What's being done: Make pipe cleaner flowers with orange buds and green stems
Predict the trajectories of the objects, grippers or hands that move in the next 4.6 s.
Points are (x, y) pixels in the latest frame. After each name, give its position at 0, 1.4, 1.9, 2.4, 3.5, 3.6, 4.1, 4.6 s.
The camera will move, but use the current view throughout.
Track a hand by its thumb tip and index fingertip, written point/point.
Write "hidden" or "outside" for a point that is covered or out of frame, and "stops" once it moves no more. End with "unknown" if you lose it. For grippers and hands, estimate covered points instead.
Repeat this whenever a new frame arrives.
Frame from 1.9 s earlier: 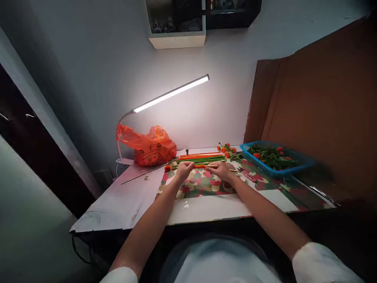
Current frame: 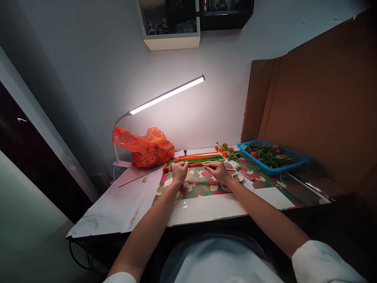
orange pipe cleaner: (196, 165) (200, 172) (196, 165) (199, 168) (200, 168) (200, 167) (200, 168) (201, 172)
thin wooden winding rod: (196, 165) (200, 172) (196, 165) (199, 168) (200, 168) (200, 167) (200, 168) (201, 172)
right hand: (204, 167)/(202, 168) (207, 170)/(208, 171) (205, 167)/(205, 169) (208, 169)/(209, 170) (209, 165)/(209, 168) (209, 166)/(208, 168) (208, 167)/(209, 172) (208, 175)/(209, 174)

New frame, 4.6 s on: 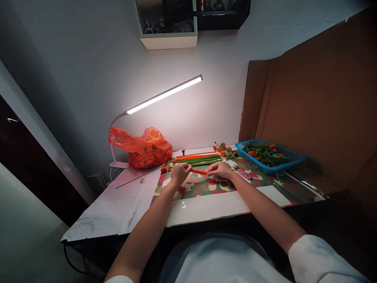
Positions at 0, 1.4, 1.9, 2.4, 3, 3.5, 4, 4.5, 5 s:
orange pipe cleaner: (199, 172) (198, 171) (197, 170) (198, 162) (195, 167) (197, 171) (197, 170) (196, 172) (199, 175)
thin wooden winding rod: (199, 172) (198, 171) (197, 170) (198, 162) (195, 167) (197, 171) (197, 170) (195, 169) (199, 168)
left hand: (189, 165)/(187, 174) (189, 165)/(186, 174) (189, 166)/(185, 174) (183, 156)/(184, 154) (189, 159)/(191, 159) (196, 161)/(199, 162) (196, 162)/(199, 163) (195, 159)/(197, 164) (201, 166)/(203, 169)
right hand: (207, 175)/(208, 174) (207, 174)/(207, 177) (208, 173)/(205, 174) (205, 171)/(204, 173) (199, 178)/(199, 180) (195, 182)/(195, 183) (195, 183)/(195, 183) stops

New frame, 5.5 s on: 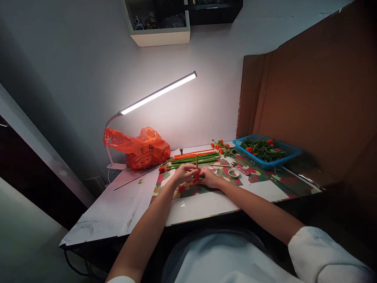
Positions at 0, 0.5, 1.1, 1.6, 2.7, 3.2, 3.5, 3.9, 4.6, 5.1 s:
left hand: (200, 171)/(201, 173) (198, 174)/(198, 178) (199, 178)/(195, 182) (200, 178)/(198, 181) (196, 182)/(195, 180) (194, 169)/(196, 164) (198, 169)/(201, 169) (198, 170)/(200, 170) (198, 167)/(199, 168) (197, 164)/(199, 165)
right hand: (193, 184)/(196, 183) (202, 174)/(199, 171) (192, 165)/(195, 171) (194, 173)/(197, 174) (196, 175)/(199, 178) (196, 177)/(197, 180) (197, 179)/(199, 182) (196, 181)/(199, 182) (196, 177)/(199, 178) (199, 184)/(198, 178)

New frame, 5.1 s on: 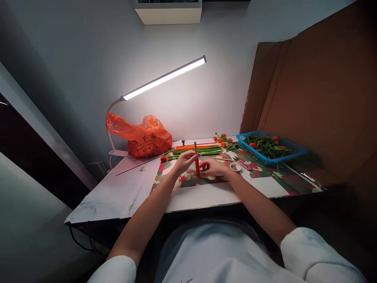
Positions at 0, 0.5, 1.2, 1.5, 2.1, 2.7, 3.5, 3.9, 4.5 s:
orange pipe cleaner: (197, 166) (194, 161) (195, 152) (195, 152) (195, 153) (194, 150) (199, 161) (202, 161) (197, 156)
thin wooden winding rod: (196, 159) (191, 154) (188, 150) (189, 151) (189, 151) (192, 150) (200, 161) (202, 161) (197, 156)
left hand: (199, 155)/(201, 157) (190, 148)/(193, 148) (186, 147)/(184, 149) (187, 147)/(184, 150) (186, 148)/(185, 152) (184, 145)/(184, 146) (194, 150)/(194, 153) (199, 157)/(201, 157) (200, 157)/(200, 159)
right hand: (200, 175)/(199, 170) (197, 171)/(199, 172) (200, 157)/(200, 155) (202, 156)/(201, 154) (200, 157)/(200, 154) (202, 155)/(201, 154) (197, 158)/(198, 165) stops

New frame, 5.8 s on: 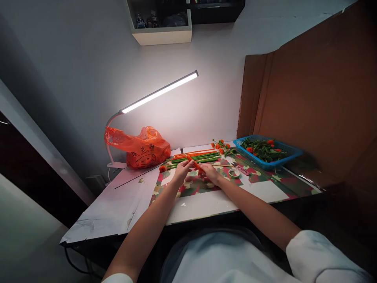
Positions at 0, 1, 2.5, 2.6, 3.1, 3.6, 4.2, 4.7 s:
left hand: (195, 161)/(196, 165) (197, 163)/(198, 164) (195, 162)/(197, 163) (195, 162)/(197, 163) (195, 161)/(194, 164) (196, 163)/(196, 166) (198, 163)/(194, 166) (190, 159)/(193, 155)
right hand: (196, 164)/(196, 172) (197, 163)/(199, 169) (197, 163)/(196, 170) (197, 164)/(196, 170) (196, 164)/(192, 172) (197, 174)/(194, 175) (192, 175)/(193, 174) (196, 175)/(195, 177)

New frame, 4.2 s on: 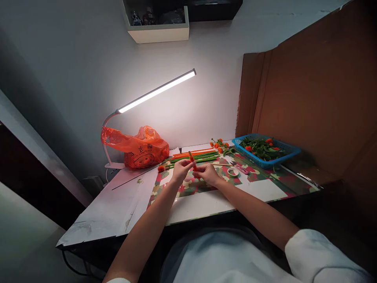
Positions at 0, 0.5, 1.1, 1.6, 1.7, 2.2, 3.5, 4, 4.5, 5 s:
orange pipe cleaner: (194, 165) (193, 167) (193, 172) (192, 170) (192, 168) (193, 165) (197, 172) (197, 178) (198, 181) (198, 182)
thin wooden winding rod: (194, 165) (193, 167) (195, 175) (193, 172) (193, 171) (194, 167) (198, 174) (198, 180) stops
left hand: (197, 163)/(193, 165) (188, 158)/(192, 154) (190, 160)/(190, 161) (190, 159)/(189, 163) (190, 159)/(189, 162) (188, 156)/(186, 158) (192, 158)/(191, 160) (192, 162)/(191, 164) (193, 165)/(193, 166) (191, 166)/(193, 168)
right hand: (191, 175)/(192, 173) (195, 175)/(194, 177) (195, 179)/(192, 181) (191, 177)/(192, 180) (190, 176)/(191, 178) (195, 170)/(193, 172) (193, 167)/(191, 171) (193, 174)/(194, 179) (192, 177)/(192, 181) (192, 176)/(190, 182)

